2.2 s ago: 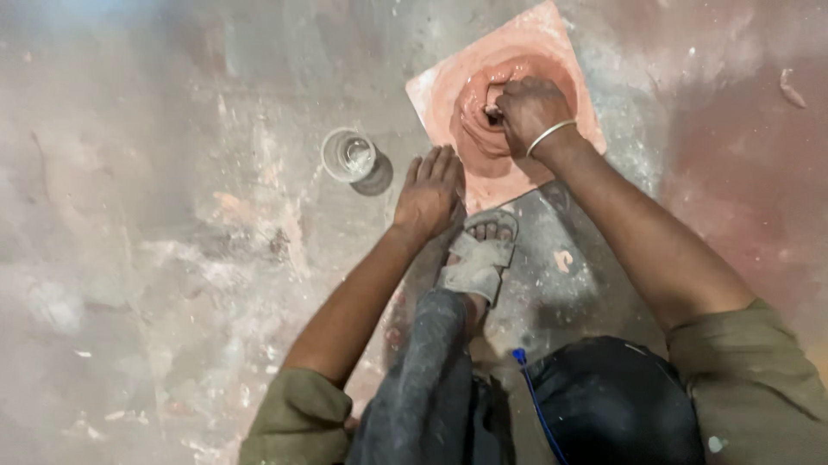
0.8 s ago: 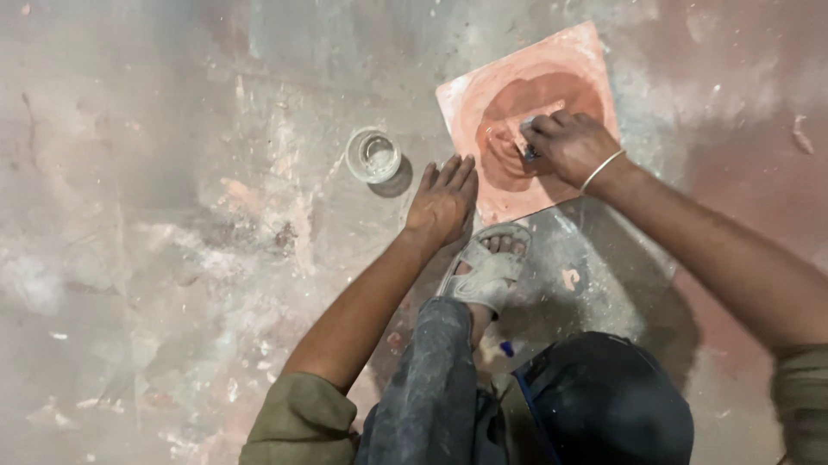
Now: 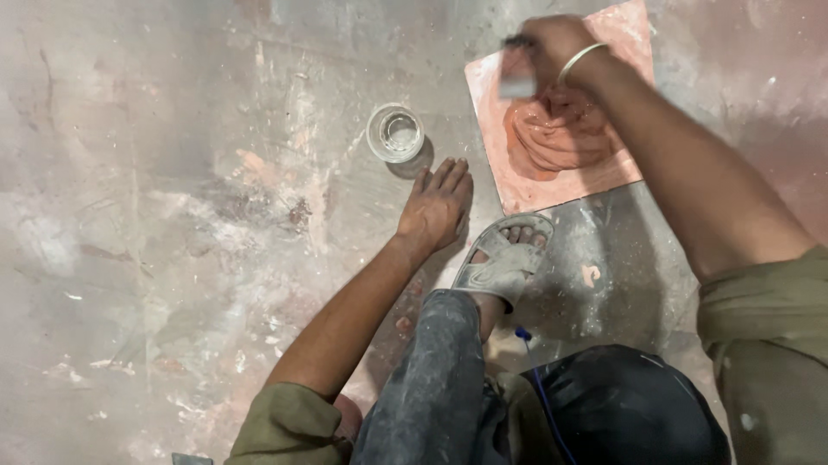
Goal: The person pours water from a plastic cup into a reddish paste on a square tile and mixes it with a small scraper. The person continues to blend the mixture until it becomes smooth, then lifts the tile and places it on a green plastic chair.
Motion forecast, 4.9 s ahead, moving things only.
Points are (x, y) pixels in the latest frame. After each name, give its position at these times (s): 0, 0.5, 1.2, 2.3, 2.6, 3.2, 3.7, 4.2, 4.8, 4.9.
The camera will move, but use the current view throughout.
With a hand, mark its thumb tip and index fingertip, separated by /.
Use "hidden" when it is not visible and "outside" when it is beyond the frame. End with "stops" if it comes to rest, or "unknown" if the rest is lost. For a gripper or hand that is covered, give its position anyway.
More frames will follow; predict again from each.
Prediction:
small metal scraper with blue grip: (519, 68) (526, 135) (621, 144) (511, 124) (628, 143) (586, 105) (542, 105) (587, 74) (543, 92) (524, 101)
right hand: (532, 69)/(521, 43) (543, 156)/(527, 140) (643, 136)/(640, 142) (523, 127)/(529, 119) (646, 129)/(645, 141) (593, 113)/(592, 93) (550, 116)/(567, 108) (590, 84)/(592, 80) (554, 92)/(553, 78) (530, 106)/(533, 94)

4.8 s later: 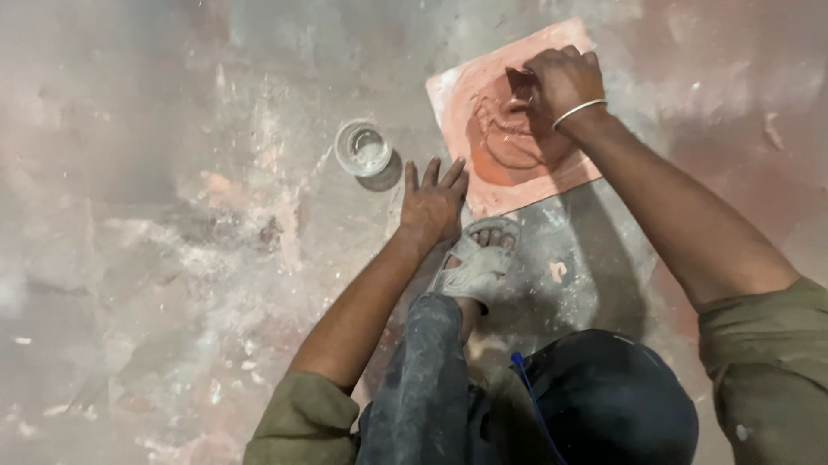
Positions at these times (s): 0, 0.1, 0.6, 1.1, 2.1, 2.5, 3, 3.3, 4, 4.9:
small metal scraper with blue grip: (521, 87) (504, 96) (486, 106) (502, 156) (602, 161) (572, 199) (541, 168) (561, 182) (507, 119) (524, 141)
left hand: (452, 209)/(463, 171) (452, 206)/(462, 173) (450, 190)/(447, 171) (443, 200)/(446, 166) (457, 203)/(461, 167) (459, 197)/(464, 171) (457, 199)/(464, 169) (457, 196)/(463, 167) (456, 200)/(462, 168) (454, 203)/(465, 165)
right hand: (532, 87)/(530, 73) (511, 100)/(512, 89) (494, 98)/(489, 88) (505, 193)/(493, 188) (624, 157)/(623, 158) (589, 205)/(585, 199) (553, 169)/(555, 164) (567, 192)/(572, 184) (520, 139)/(515, 123) (530, 148)/(539, 141)

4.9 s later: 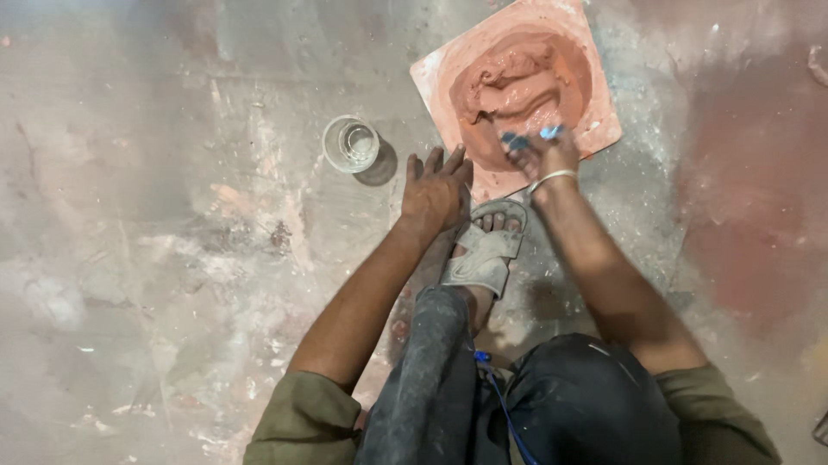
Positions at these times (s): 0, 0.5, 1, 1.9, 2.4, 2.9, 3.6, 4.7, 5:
small metal scraper with blue grip: (528, 127) (500, 106) (506, 92) (501, 97) (492, 74) (580, 130) (526, 63) (501, 121) (489, 90)
left hand: (457, 198)/(466, 158) (458, 194)/(465, 163) (458, 196)/(467, 165) (446, 184)/(447, 160) (447, 186)/(454, 152) (449, 189)/(452, 157) (456, 191)/(454, 157) (445, 167)/(450, 135) (449, 168)/(453, 137)
right hand: (534, 134)/(544, 125) (509, 130)/(502, 115) (517, 100)/(514, 92) (505, 160)/(501, 152) (489, 67)/(504, 61) (579, 133)/(588, 135) (536, 77)/(539, 61) (503, 166)/(498, 164) (507, 93)/(514, 85)

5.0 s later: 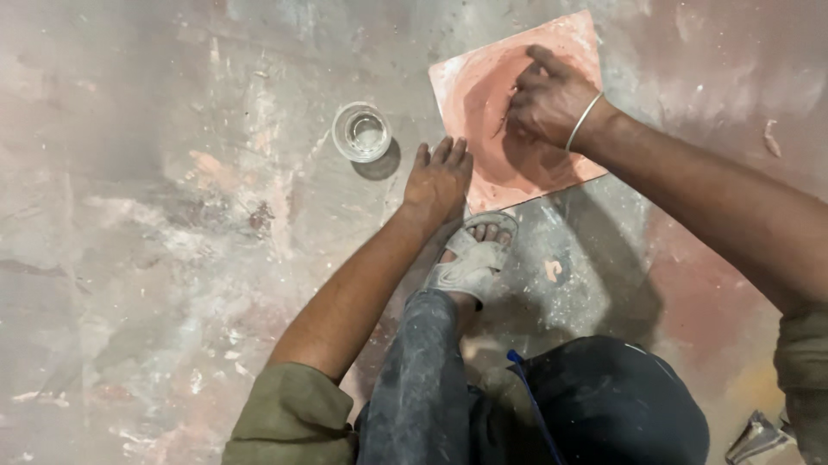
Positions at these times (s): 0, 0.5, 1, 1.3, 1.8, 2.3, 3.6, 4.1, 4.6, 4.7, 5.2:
small metal scraper with blue grip: (512, 110) (587, 115) (530, 141) (534, 107) (531, 101) (499, 108) (531, 127) (540, 95) (610, 93) (605, 106) (607, 162)
clear plastic cup: (362, 133) (362, 133) (362, 133) (362, 133) (362, 133) (362, 133) (362, 133) (381, 126) (418, 119) (444, 119) (556, 136)
left hand: (456, 180)/(464, 150) (459, 185)/(470, 151) (466, 197)/(466, 165) (469, 176)/(466, 162) (466, 180)/(467, 162) (470, 178)/(470, 162) (424, 205)/(417, 189) (410, 144)/(336, 107) (439, 137)/(386, 84) (462, 139)/(414, 81) (538, 161)/(569, 66)
right hand: (530, 116)/(538, 110) (585, 118)/(604, 109) (547, 127)/(553, 123) (551, 116)/(544, 100) (526, 122)/(531, 109) (519, 119)/(518, 118) (543, 131)/(534, 117) (546, 125)/(551, 118) (627, 92)/(620, 93) (621, 106)/(615, 107) (623, 161)/(616, 160)

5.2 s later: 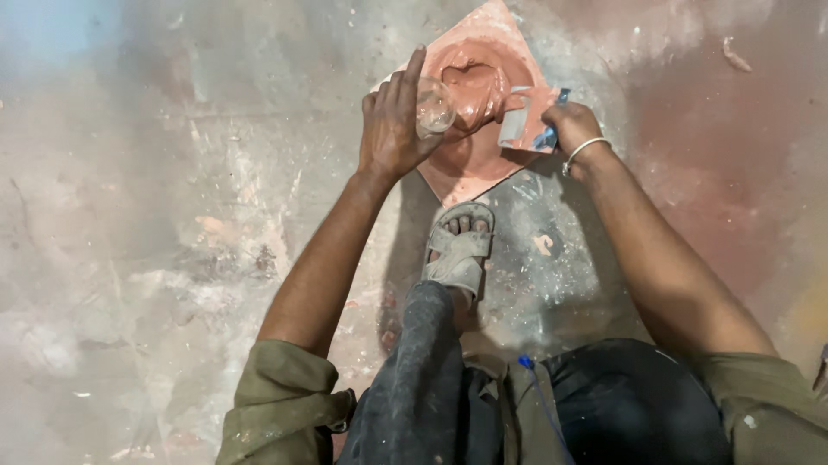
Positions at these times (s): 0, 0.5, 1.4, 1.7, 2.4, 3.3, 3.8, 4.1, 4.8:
small metal scraper with blue grip: (532, 119) (533, 135) (452, 116) (453, 88) (447, 95) (406, 107) (405, 144) (426, 160) (420, 97)
clear plastic cup: (428, 107) (455, 108) (346, 129) (331, 151) (319, 161) stops
left hand: (444, 136)/(415, 49) (453, 138)/(446, 52) (370, 151)/(320, 107) (357, 178)/(300, 137) (404, 190)/(392, 153) (401, 206)/(391, 168) stops
right hand: (545, 113)/(540, 114) (544, 136)/(539, 128) (458, 127)/(453, 113) (457, 94)/(467, 100) (471, 93)/(468, 87) (412, 106)/(411, 94) (411, 142)/(407, 135) (429, 185)/(427, 184) (430, 84)/(439, 88)

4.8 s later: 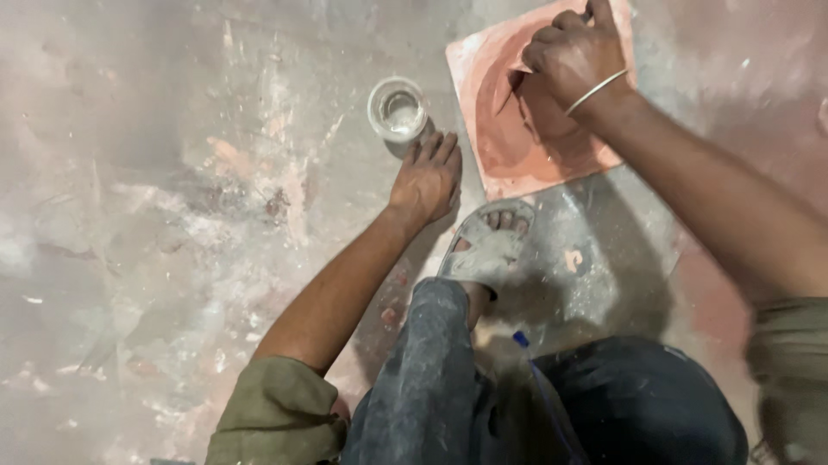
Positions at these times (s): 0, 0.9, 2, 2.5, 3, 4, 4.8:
small metal scraper with blue grip: (520, 75) (530, 113) (583, 147) (536, 147) (535, 81) (604, 56) (515, 11)
left hand: (455, 189)/(456, 148) (455, 183)/(465, 143) (464, 175)/(468, 136) (464, 176)/(470, 135) (471, 179)/(475, 135) (489, 143)/(490, 124) (440, 117)/(432, 73)
right hand: (540, 63)/(546, 70) (550, 152)/(537, 148) (576, 136)/(589, 159) (552, 132)/(555, 133) (531, 115)/(530, 101) (611, 76)/(613, 79) (518, 18)/(513, 21)

